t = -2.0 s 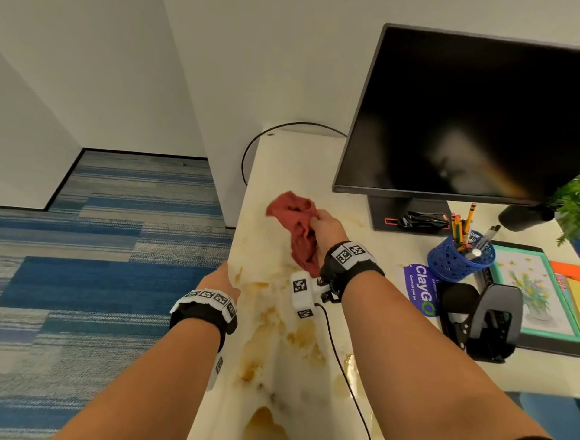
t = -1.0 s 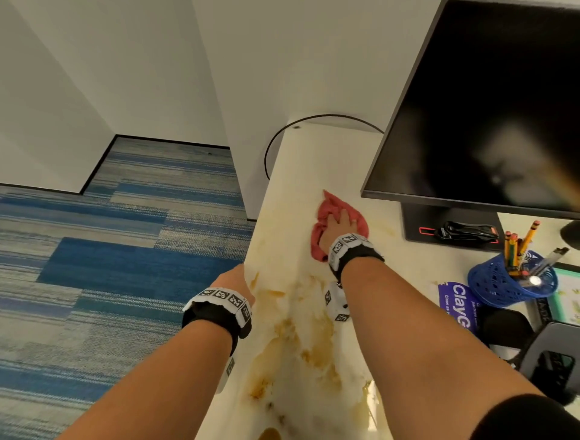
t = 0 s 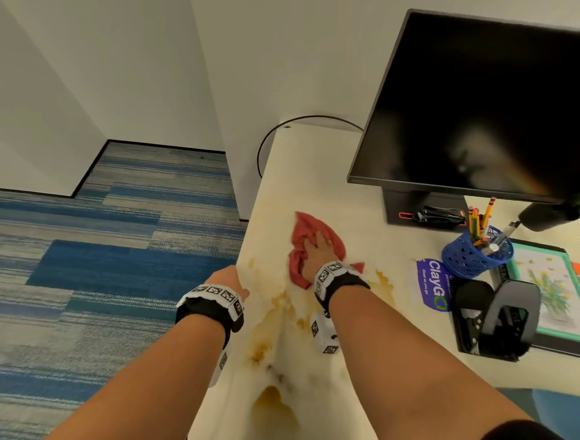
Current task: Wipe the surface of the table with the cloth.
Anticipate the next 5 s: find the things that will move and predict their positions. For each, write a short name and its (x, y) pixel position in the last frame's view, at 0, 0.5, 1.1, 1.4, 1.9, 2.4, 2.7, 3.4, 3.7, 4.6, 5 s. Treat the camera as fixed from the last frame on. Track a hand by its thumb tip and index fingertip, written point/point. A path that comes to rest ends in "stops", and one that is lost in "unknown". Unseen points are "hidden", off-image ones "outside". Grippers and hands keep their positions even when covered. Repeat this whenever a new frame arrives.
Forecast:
red cloth: (315, 247) (329, 251) (276, 238) (285, 243) (279, 230) (340, 240) (313, 258) (333, 280) (355, 262) (285, 288) (308, 281)
left hand: (246, 288)/(238, 279) (243, 294)/(239, 280) (244, 295)/(238, 275) (245, 295)/(237, 275) (243, 294)/(238, 276) (244, 294)/(239, 280) (243, 294)/(239, 282) (240, 307)/(236, 288) (239, 307)/(232, 281) (241, 309)/(235, 287) (234, 318)/(229, 306)
right hand: (305, 260)/(304, 236) (313, 261)/(322, 242) (267, 258)/(259, 232) (277, 257)/(273, 237) (270, 240)/(271, 220) (319, 249)/(333, 231) (303, 273)/(301, 249) (331, 298)/(322, 270) (336, 272)/(343, 252) (286, 308)/(267, 285) (295, 295)/(295, 268)

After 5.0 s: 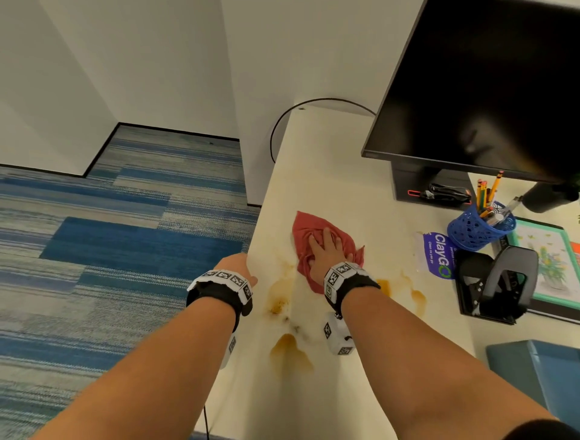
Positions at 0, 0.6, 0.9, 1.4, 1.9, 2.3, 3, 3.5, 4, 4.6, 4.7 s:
red cloth: (323, 247) (320, 245) (290, 250) (305, 265) (362, 256) (332, 266) (336, 281) (328, 291) (324, 283) (372, 280) (393, 288)
left hand: (254, 276)/(248, 267) (253, 275)/(248, 262) (254, 277)/(249, 267) (253, 293)/(247, 276) (252, 301)/(248, 300) (253, 296)/(241, 284) (253, 303)/(246, 294) (249, 310)/(240, 300) stops
right hand: (311, 259)/(310, 236) (314, 260)/(308, 236) (282, 275)/(271, 246) (299, 289)/(284, 260) (340, 272)/(347, 247) (315, 280)/(312, 254) (319, 296)/(322, 269) (319, 303)/(319, 276) (343, 279)/(340, 255) (362, 283)/(367, 260) (383, 291)/(390, 269)

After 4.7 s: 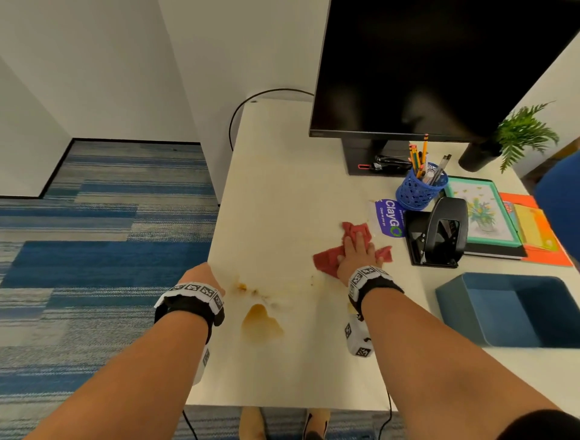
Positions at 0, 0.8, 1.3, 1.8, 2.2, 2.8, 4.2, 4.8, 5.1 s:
red cloth: (351, 251) (273, 270) (283, 267) (259, 288) (235, 296) (259, 288) (258, 289) (289, 288) (332, 291)
left hand: (218, 289)/(212, 283) (208, 303)/(206, 292) (202, 309)/(204, 283) (206, 308)/(202, 302) (207, 309)/(199, 299) (205, 308)/(199, 297) (206, 309)/(198, 305) (223, 294)/(205, 288) (230, 295)/(207, 281)
right hand: (341, 256)/(347, 235) (279, 267)/(271, 252) (286, 284)/(278, 254) (260, 303)/(250, 281) (231, 317)/(226, 290) (261, 304)/(252, 275) (240, 313)/(240, 280) (270, 312)/(274, 278) (317, 306)/(322, 279)

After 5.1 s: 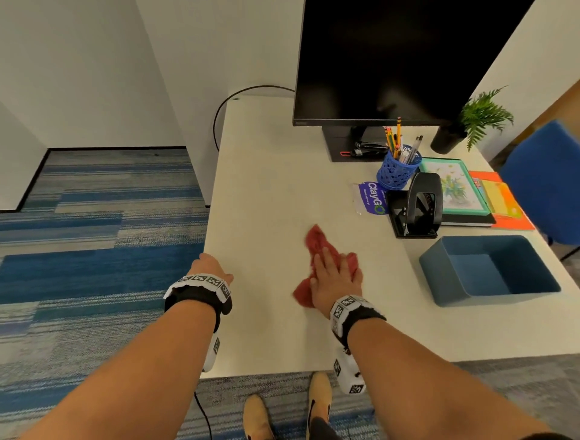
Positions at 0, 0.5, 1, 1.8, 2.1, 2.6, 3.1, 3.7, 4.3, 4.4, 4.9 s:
red cloth: (326, 266) (328, 263) (298, 267) (274, 253) (275, 264) (274, 256) (251, 292) (338, 277) (358, 255) (357, 251) (344, 221)
left hand: (230, 277)/(207, 266) (230, 278)/(207, 267) (230, 277)/(206, 266) (210, 296)/(207, 294) (204, 301)/(198, 298) (198, 304)/(196, 299) (199, 304)/(201, 300) (221, 285)/(213, 288) (237, 267)/(213, 257) stops
right hand: (313, 280)/(316, 256) (316, 277)/(317, 252) (290, 291)/(285, 259) (275, 244)/(265, 230) (282, 261)/(271, 239) (256, 272)/(258, 248) (237, 317)/(231, 287) (315, 291)/(322, 266) (336, 266)/(344, 244) (335, 262)/(343, 240) (324, 232)/(331, 213)

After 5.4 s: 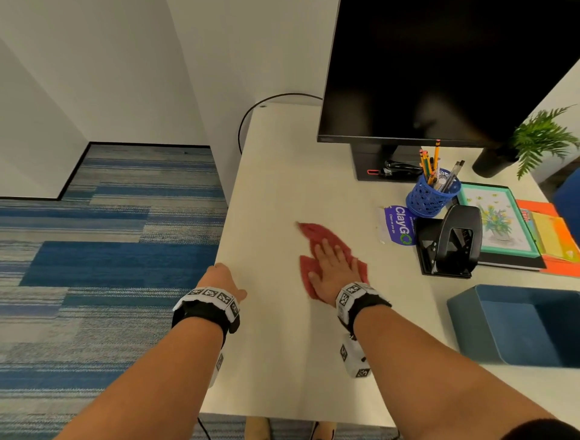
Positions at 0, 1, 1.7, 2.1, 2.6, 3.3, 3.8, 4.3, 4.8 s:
red cloth: (329, 261) (305, 296) (393, 289) (399, 301) (293, 336) (352, 335) (249, 322) (235, 325) (255, 340)
left hand: (243, 290)/(222, 277) (233, 298)/(220, 277) (235, 321)/(216, 307) (222, 341)/(208, 319) (207, 352)/(199, 349) (208, 350)/(198, 345) (199, 363)/(205, 346) (202, 364)/(203, 347) (201, 352)/(206, 339)
right hand: (311, 273)/(316, 245) (283, 310)/(288, 279) (369, 295)/(384, 272) (373, 306)/(391, 284) (267, 358)/(276, 318) (320, 337)/(342, 312) (228, 342)/(228, 309) (214, 344)/(212, 314) (242, 355)/(245, 318)

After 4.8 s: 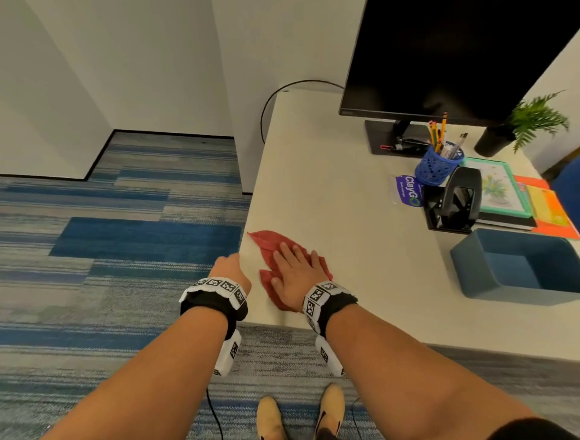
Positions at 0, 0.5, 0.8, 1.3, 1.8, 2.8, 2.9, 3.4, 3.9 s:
red cloth: (286, 267) (288, 269) (289, 267) (332, 271) (385, 259) (394, 246) (395, 246) (394, 247) (402, 256)
left hand: (240, 276)/(243, 269) (283, 288)/(279, 261) (286, 288)/(282, 255) (333, 294)/(326, 258) (395, 278)/(385, 245) (412, 260)/(395, 237) (412, 263)/(395, 239) (405, 262)/(387, 235) (411, 224)/(399, 212)
right hand: (276, 277)/(277, 252) (311, 288)/(310, 259) (306, 284)/(309, 257) (350, 291)/(356, 262) (414, 282)/(415, 249) (422, 261)/(423, 243) (424, 263)/(422, 244) (427, 255)/(422, 240) (444, 211)/(440, 210)

